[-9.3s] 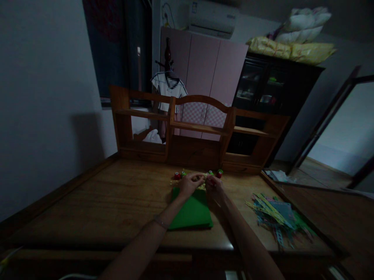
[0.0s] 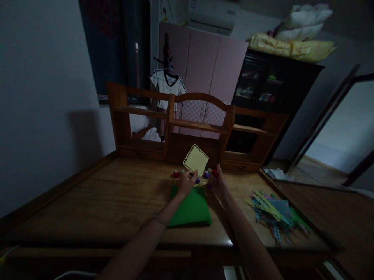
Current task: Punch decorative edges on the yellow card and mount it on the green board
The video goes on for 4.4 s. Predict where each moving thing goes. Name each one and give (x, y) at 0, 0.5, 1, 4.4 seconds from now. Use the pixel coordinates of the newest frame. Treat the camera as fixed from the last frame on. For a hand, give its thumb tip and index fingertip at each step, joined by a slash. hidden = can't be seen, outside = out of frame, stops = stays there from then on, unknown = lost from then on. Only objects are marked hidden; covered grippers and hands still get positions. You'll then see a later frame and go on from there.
red craft punch: (215, 173) (209, 178) hidden (203, 178)
left hand: (197, 171)/(195, 178) (198, 170)/(198, 177) (198, 171)/(199, 177) (200, 174)/(201, 172)
right hand: (219, 166)/(212, 173) (210, 169)/(210, 183) unknown

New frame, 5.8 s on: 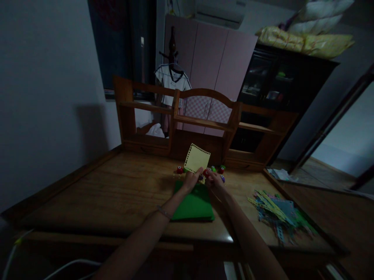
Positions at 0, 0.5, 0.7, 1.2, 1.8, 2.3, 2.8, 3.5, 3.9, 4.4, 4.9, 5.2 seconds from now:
yellow card: (197, 159) (193, 157) (193, 157) (196, 159) (198, 162) (205, 169) (209, 168) stops
left hand: (203, 168)/(203, 167) (200, 166)/(200, 165) (200, 165)/(200, 165) (202, 167)/(201, 164) (198, 166)/(193, 161) (208, 173)/(210, 170) (205, 171)/(208, 169) (205, 172)/(205, 170) (205, 173)/(206, 171) (205, 172)/(206, 171) (204, 170)/(205, 170) (202, 168)/(203, 169)

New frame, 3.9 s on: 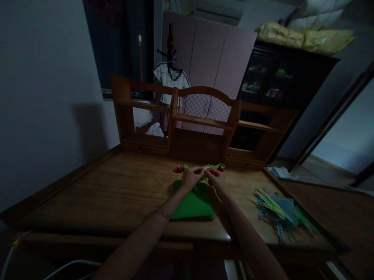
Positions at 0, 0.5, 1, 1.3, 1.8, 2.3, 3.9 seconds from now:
yellow card: (209, 167) (211, 167) (209, 167) (209, 167) (208, 165) (211, 162) (197, 157)
left hand: (204, 171)/(205, 169) (205, 170)/(205, 169) (203, 169)/(204, 169) (201, 167)/(202, 167) (200, 167)/(202, 165) (198, 165)/(196, 160) (196, 164)/(196, 171)
right hand: (206, 171)/(205, 174) (206, 171)/(205, 174) (205, 172)/(205, 174) (210, 172)/(209, 175) (211, 167)/(208, 175) (214, 166)/(214, 173) unknown

